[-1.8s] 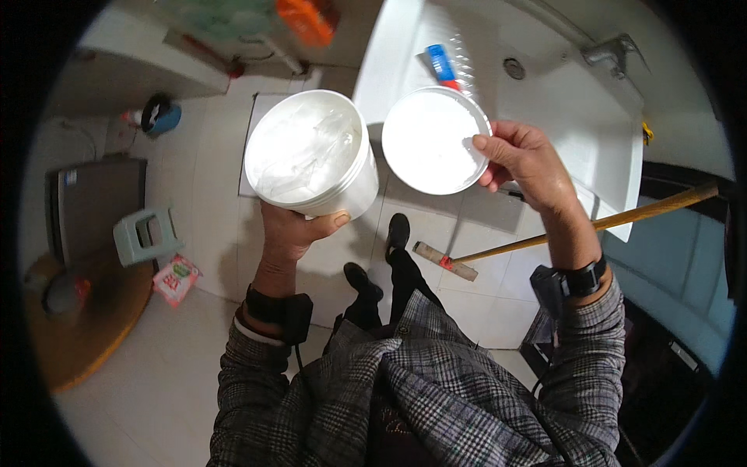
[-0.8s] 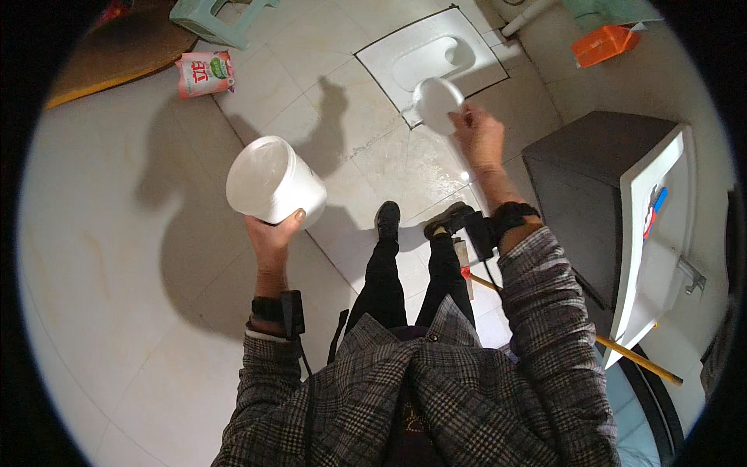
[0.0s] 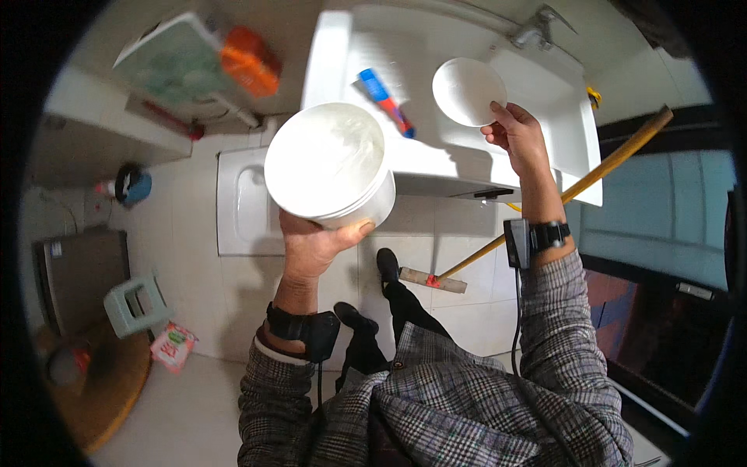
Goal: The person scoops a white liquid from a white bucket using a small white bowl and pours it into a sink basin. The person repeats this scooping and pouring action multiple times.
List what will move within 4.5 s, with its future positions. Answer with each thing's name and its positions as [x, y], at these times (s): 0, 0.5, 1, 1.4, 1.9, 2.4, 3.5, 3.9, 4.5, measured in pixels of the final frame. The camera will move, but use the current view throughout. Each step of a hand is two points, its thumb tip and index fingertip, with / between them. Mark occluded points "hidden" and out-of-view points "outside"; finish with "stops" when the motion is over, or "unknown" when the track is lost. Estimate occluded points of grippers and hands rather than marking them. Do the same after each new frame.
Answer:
white plastic bucket: [330, 167] [441, 86] [454, 88] [431, 84] [295, 228] [276, 431] [272, 424] [283, 337] [374, 196]
shallow round white lid: [469, 92] [516, 130] [464, 120] [468, 86] [389, 161] [306, 355] [318, 305] [424, 209] [530, 142]
left hand: [371, 224]/[325, 161] [463, 130]/[424, 79] [468, 125]/[435, 77] [458, 128]/[412, 75] [350, 271]/[300, 229] [306, 432]/[274, 430] [304, 433]/[268, 423] [329, 369]/[268, 334] [413, 255]/[360, 179]
right hand: [492, 104]/[487, 109] [523, 128]/[526, 140] [474, 117]/[473, 123] [482, 87]/[479, 94] [419, 145]/[419, 153] [316, 345]/[321, 340] [346, 304]/[350, 301] [467, 216]/[458, 216] [549, 156]/[543, 162]

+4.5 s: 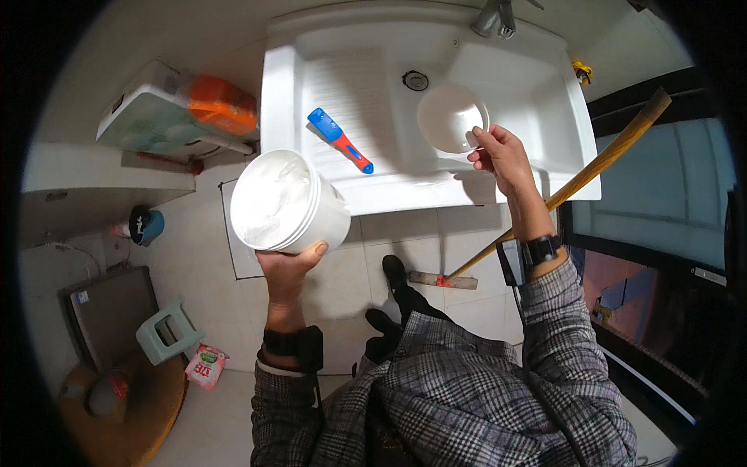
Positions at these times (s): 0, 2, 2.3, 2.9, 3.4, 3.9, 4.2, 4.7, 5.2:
white plastic bucket: [288, 204] [313, 137] [254, 257] [281, 423] [286, 428] [264, 308] [276, 189] [292, 150] [297, 147]
shallow round white lid: [453, 119] [408, 90] [334, 167] [292, 373] [275, 351] [332, 211] [381, 104] [344, 94] [336, 92]
left hand: [323, 243]/[280, 193] [352, 179]/[304, 127] [306, 286]/[255, 246] [305, 419]/[283, 420] [307, 424]/[286, 422] [301, 323]/[256, 302] [313, 217]/[258, 187] [323, 173]/[273, 147] [332, 175]/[278, 145]
right hand: [475, 128]/[473, 135] [433, 84]/[433, 92] [366, 143]/[373, 142] [301, 354]/[298, 348] [288, 333]/[290, 325] [365, 199]/[364, 198] [401, 107]/[401, 111] [358, 93]/[369, 90] [348, 129]/[352, 113]

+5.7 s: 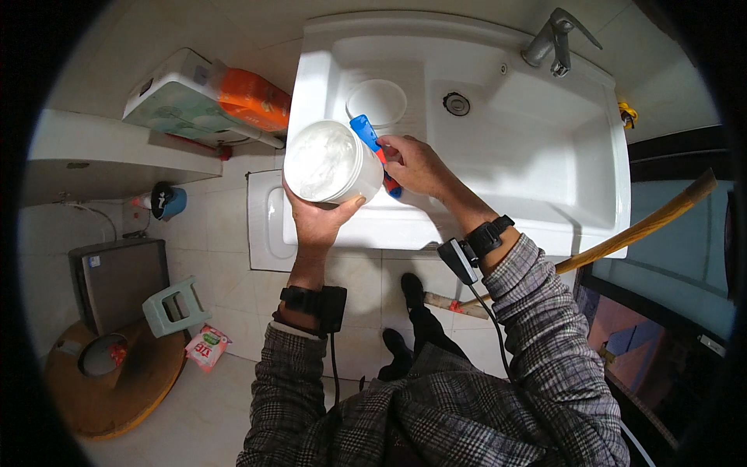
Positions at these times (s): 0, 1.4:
white plastic bucket: [333, 163] [328, 274]
blue and red scrub brush: [376, 152] [379, 285]
left hand: [361, 199]/[306, 155] [297, 337]/[290, 303]
right hand: [387, 163]/[380, 141] [509, 246]/[484, 228]

